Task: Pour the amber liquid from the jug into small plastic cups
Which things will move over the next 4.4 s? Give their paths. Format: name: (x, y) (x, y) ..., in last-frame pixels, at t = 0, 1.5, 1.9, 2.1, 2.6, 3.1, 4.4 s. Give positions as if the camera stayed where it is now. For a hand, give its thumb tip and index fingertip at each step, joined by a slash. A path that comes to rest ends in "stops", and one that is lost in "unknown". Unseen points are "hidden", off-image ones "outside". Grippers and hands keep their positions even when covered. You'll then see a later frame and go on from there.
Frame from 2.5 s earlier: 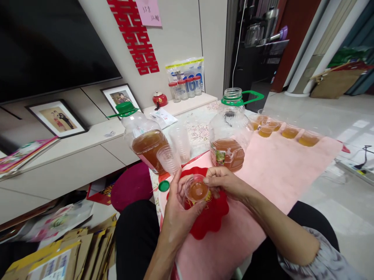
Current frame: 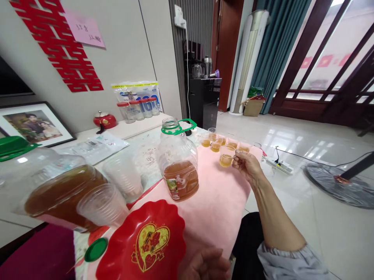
small clear plastic cup: (226, 158) (227, 150) (228, 150) (225, 151) stops
right hand: (234, 149)/(232, 153) (233, 144)/(231, 145) (234, 144)/(232, 146) (233, 146)/(230, 149) (205, 163)/(207, 167) (200, 163)/(203, 169) (198, 164)/(202, 170)

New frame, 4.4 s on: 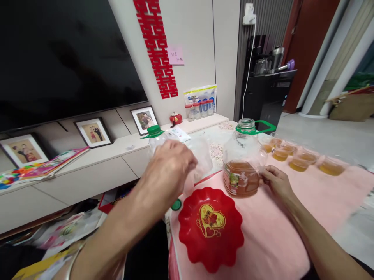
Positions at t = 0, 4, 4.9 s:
open clear jug with green handle: (243, 162) (270, 207) (259, 205)
small clear plastic cup: (188, 179) (208, 204) (208, 204)
right hand: (258, 167)/(261, 175) (291, 232)/(264, 178) (284, 224)/(259, 178)

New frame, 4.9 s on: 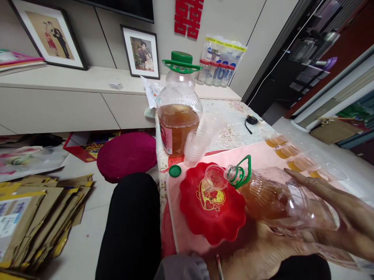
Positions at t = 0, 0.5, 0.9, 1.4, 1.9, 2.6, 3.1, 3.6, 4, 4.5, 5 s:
left hand: (352, 260)/(330, 212) (351, 255)/(330, 209) (328, 240)/(319, 205) (335, 256)/(316, 206) (338, 259)/(314, 206) (338, 254)/(315, 204) (320, 239)/(313, 204) unknown

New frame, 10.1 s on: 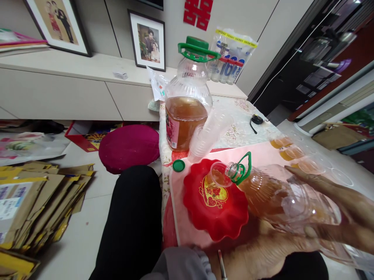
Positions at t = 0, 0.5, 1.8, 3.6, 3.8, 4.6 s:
open clear jug with green handle: (285, 196) (285, 196) (285, 195) (296, 157) (284, 159) (267, 157)
left hand: (304, 216)/(317, 214) (300, 216)/(315, 213) (341, 258)/(307, 201) (285, 224)/(258, 172) (282, 221)/(255, 174) (244, 192)/(230, 156)

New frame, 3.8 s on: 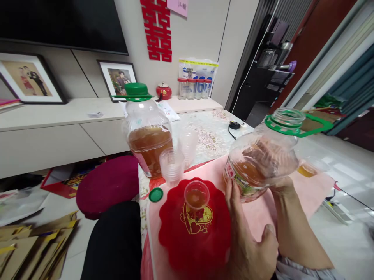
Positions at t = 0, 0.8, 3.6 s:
open clear jug with green handle: (264, 159) (266, 165) (264, 168)
small clear plastic cup: (196, 198) (196, 198) (303, 176)
left hand: (266, 232)/(234, 184) (216, 212)/(194, 177) unknown
right hand: (272, 152)/(253, 144) (306, 177)/(295, 157) (320, 172)/(312, 171)

